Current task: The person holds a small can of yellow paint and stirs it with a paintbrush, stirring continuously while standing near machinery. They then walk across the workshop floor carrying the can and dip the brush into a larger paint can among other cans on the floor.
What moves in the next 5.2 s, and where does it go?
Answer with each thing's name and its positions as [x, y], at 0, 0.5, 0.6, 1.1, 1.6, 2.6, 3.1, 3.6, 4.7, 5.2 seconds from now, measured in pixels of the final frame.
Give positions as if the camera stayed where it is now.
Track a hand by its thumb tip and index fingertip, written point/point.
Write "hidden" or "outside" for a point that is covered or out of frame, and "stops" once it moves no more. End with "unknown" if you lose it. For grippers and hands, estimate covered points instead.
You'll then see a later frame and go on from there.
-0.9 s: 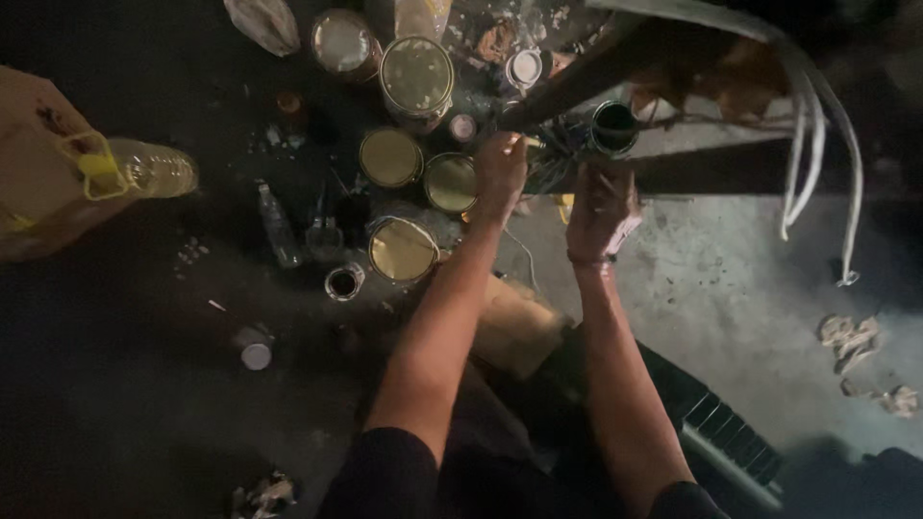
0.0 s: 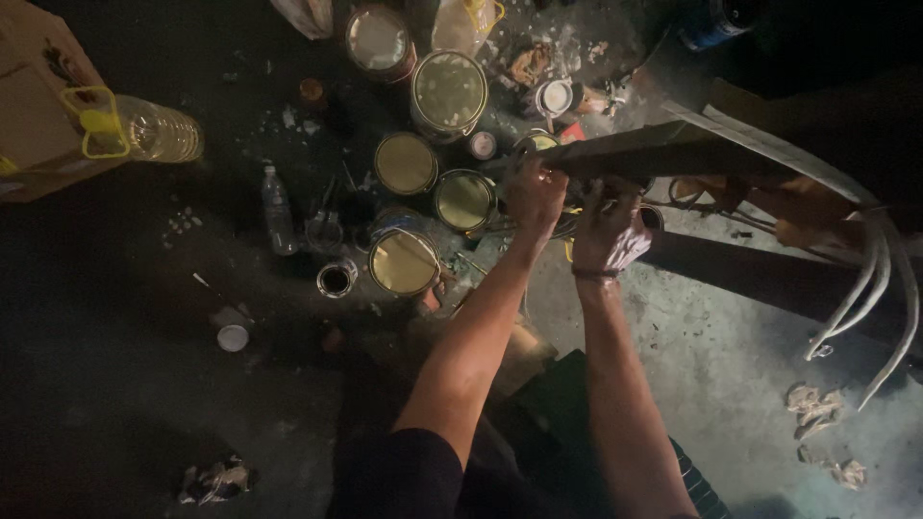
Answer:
left hand: [561, 161]/[551, 154] [560, 157]/[557, 152] [563, 159]/[557, 148] [563, 160]/[557, 158] [565, 164]/[558, 161] [565, 155]/[535, 122] [562, 154]/[544, 128] [564, 149]/[554, 128] [470, 261]/[469, 250] [261, 353]/[240, 336]
right hand: [601, 184]/[612, 182] [580, 173]/[594, 167] [580, 165]/[595, 159] [573, 162]/[611, 151] [581, 155]/[592, 165] [589, 166]/[614, 165] [590, 156]/[599, 153] [580, 140]/[590, 143] [501, 382]/[510, 385] [454, 485]/[459, 486]

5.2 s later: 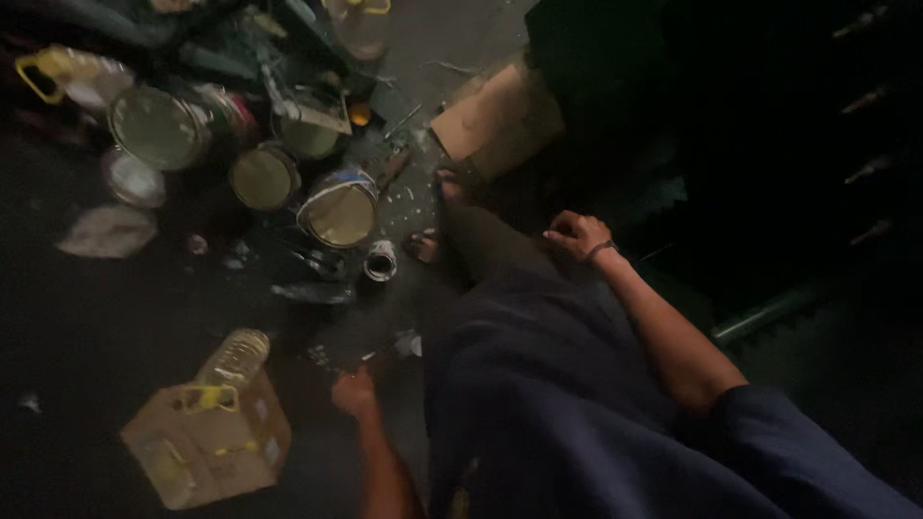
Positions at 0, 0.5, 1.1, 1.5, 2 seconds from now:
left hand: [368, 352]/[351, 363] [360, 178]/[338, 175] [389, 75]/[371, 85] [383, 9]/[368, 29] outside
right hand: [538, 229]/[548, 222] [588, 191]/[594, 191] outside outside outside

